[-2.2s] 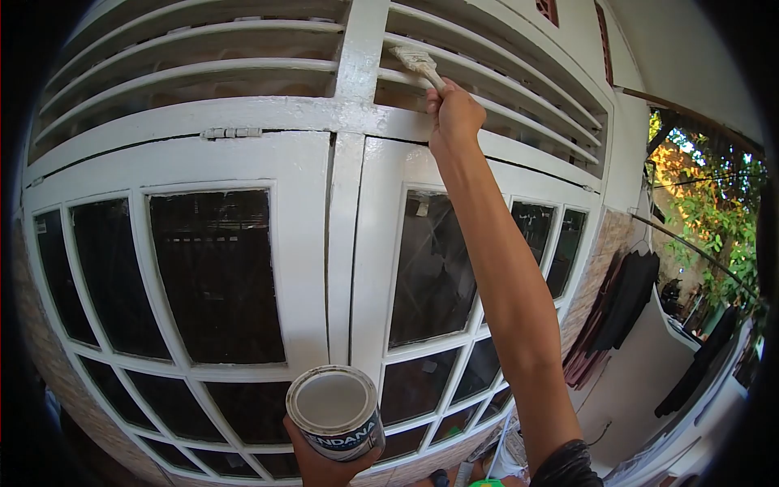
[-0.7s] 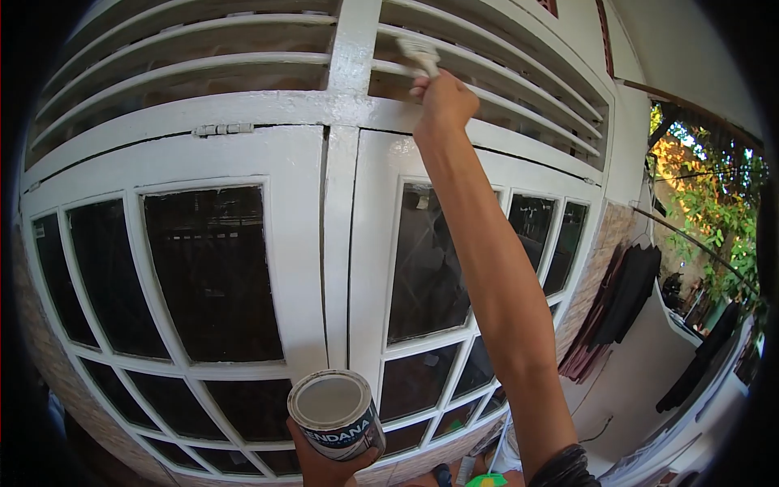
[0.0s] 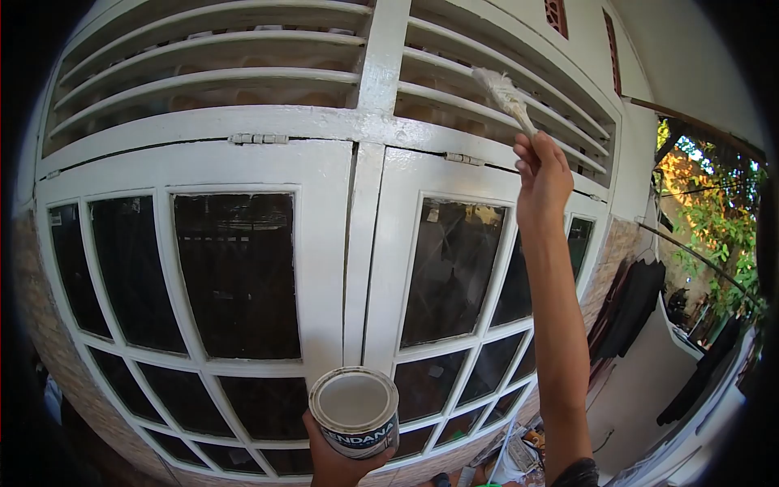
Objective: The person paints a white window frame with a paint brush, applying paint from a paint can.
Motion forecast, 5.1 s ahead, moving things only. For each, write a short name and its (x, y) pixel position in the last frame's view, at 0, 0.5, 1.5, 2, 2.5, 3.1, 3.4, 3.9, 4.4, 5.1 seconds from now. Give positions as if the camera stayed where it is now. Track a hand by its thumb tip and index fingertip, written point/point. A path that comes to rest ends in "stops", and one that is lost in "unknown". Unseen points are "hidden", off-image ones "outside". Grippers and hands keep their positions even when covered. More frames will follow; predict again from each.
paint brush with red-tipped handle: (512, 105) (506, 301) (515, 406) (515, 397) (498, 395) (453, 391) (445, 390) (438, 397) (433, 379) (412, 388)
open Cendana paint can: (355, 414) (383, 418) (415, 431) (430, 434) (416, 433) (382, 431) (377, 431) (376, 430) (362, 420) (353, 423)
left hand: (395, 453)/(327, 397) (413, 456)/(362, 402) (442, 464)/(398, 419) (444, 467)/(410, 420) (431, 468)/(386, 417) (403, 465)/(351, 417) (396, 466)/(344, 417) (395, 461)/(345, 416) (382, 450)/(332, 407) (369, 456)/(326, 411)
right hand: (540, 138)/(536, 133) (570, 292)/(552, 292) (548, 424)/(532, 421) (565, 396)/(544, 397) (547, 404)/(534, 398) (501, 395)/(487, 387) (492, 393)/(477, 385) (483, 400)/(470, 393) (483, 384)/(469, 378) (459, 376)/(442, 377)

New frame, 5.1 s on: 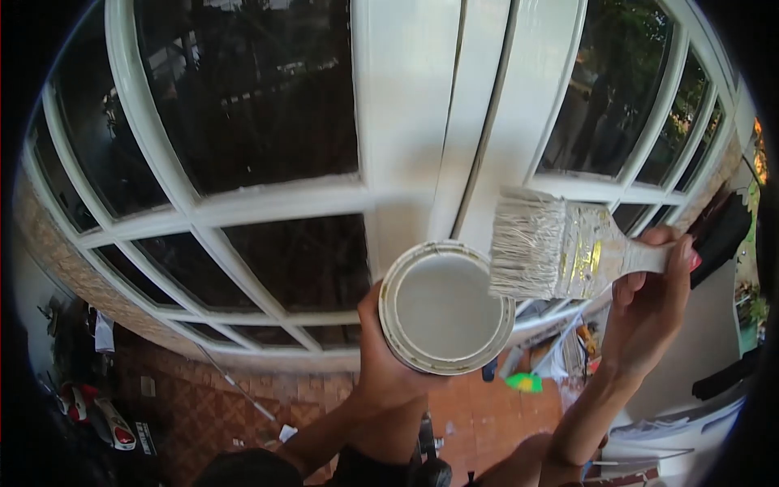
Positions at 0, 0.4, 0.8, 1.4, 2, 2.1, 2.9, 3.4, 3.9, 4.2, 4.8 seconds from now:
paint brush with red-tipped handle: (587, 252) (530, 333) (481, 339) (463, 355) (498, 338) (504, 335) (487, 389) (485, 435) (471, 401) (472, 406) (471, 412)
open Cendana paint can: (446, 309) (446, 348) (452, 359) (446, 369) (444, 363) (440, 364) (430, 382) (441, 389) (443, 393) (445, 395) (445, 400)
left hand: (463, 374)/(398, 282) (470, 403)/(403, 316) (467, 402)/(413, 326) (463, 411)/(404, 339) (460, 411)/(400, 336) (456, 410)/(398, 338) (449, 426)/(379, 355) (461, 435)/(392, 366) (461, 432)/(395, 366) (461, 431)/(397, 367) (463, 439)/(397, 373)
right hand: (688, 246)/(652, 240) (618, 304)/(590, 293) (469, 343)/(486, 335) (444, 378)/(465, 355) (585, 278)/(552, 297) (595, 280)/(557, 292) (596, 361)/(558, 348) (484, 452)/(494, 407) (453, 405)/(475, 384) (456, 412)/(478, 390) (454, 435)/(477, 403)

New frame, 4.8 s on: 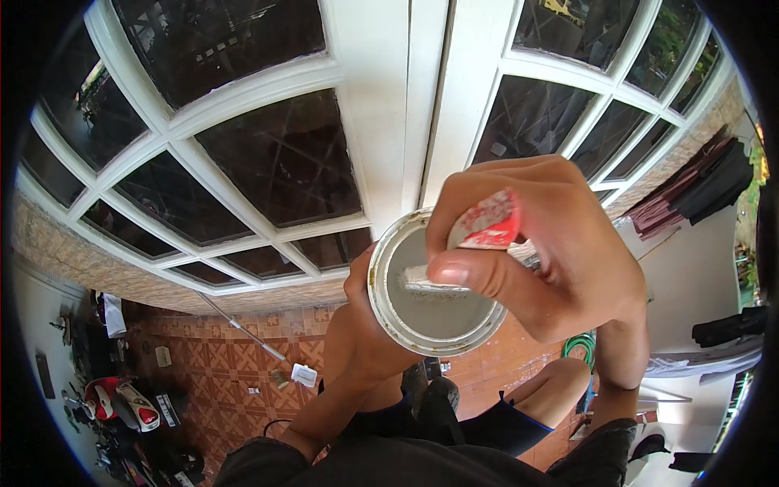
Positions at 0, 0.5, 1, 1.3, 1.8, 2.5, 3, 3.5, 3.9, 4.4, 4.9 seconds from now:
paint brush with red-tipped handle: (460, 256) (505, 233) (484, 236) (474, 244) (454, 264) (484, 187) (477, 158) (460, 94) (476, 95) (490, 105) (476, 50)
open Cendana paint can: (437, 282) (429, 277) (425, 272) (420, 269) (423, 273) (419, 259) (402, 238) (354, 197) (350, 195) (362, 201) (320, 162)
left hand: (463, 335)/(380, 251) (460, 344)/(375, 247) (447, 335)/(367, 242) (445, 332)/(365, 241) (446, 333)/(368, 246) (445, 312)/(366, 232) (438, 292)/(340, 222) (406, 271)/(286, 184) (416, 275)/(280, 175) (426, 283)/(286, 176) (399, 260)/(232, 146)
right hand: (439, 283)/(468, 250) (628, 133)/(572, 165) (603, 147)/(545, 176) (579, 157)/(528, 184) (533, 145)/(505, 189) (556, 138)/(528, 157) (555, 130)/(526, 141) (581, 75)/(533, 76) (603, 78)/(552, 80) (609, 86)/(560, 89) (666, 77)/(587, 54)

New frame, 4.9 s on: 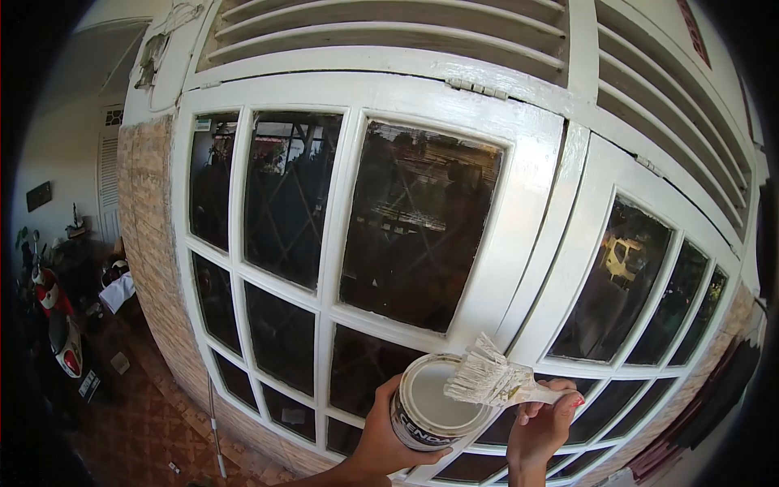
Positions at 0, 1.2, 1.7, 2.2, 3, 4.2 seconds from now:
paint brush with red-tipped handle: (514, 384) (560, 228) (550, 167) (454, 30) (466, 45) (420, 33)
open Cendana paint can: (441, 403) (450, 270) (434, 232) hidden hidden (393, 272)
left hand: (451, 450)/(407, 377) (468, 340)/(409, 234) (455, 307)/(395, 199) unknown
right hand: (583, 393)/(555, 386) (644, 285)/(612, 253) (648, 222)/(609, 192) (479, 50)/(478, 34) (473, 65)/(477, 56) (435, 57)/(435, 49)

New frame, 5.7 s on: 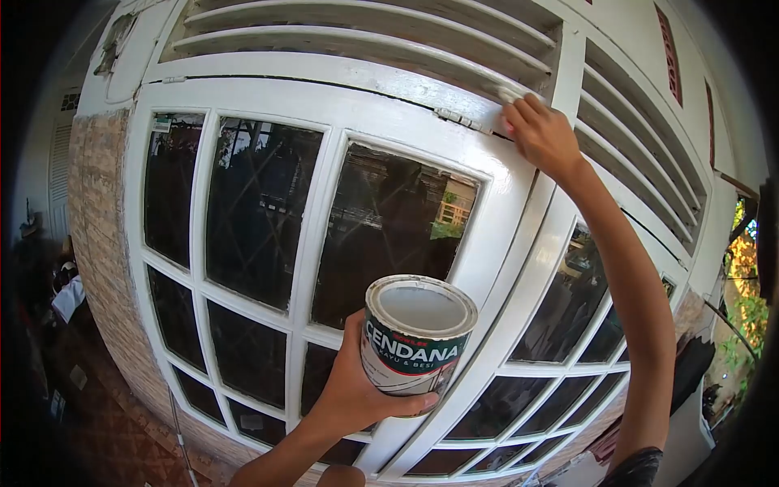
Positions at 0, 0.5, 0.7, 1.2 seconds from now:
paint brush with red-tipped handle: (511, 99) (415, 64) (466, 82) (373, 56)
open Cendana paint can: (416, 337) (419, 348) (418, 347) (379, 347)
left hand: (440, 403)/(388, 311) (446, 415)/(390, 321) (443, 414)/(388, 320) (412, 418)/(350, 317)
right hand: (514, 126)/(514, 115) (421, 86)/(420, 76) (469, 97)/(471, 88) (384, 79)/(378, 68)

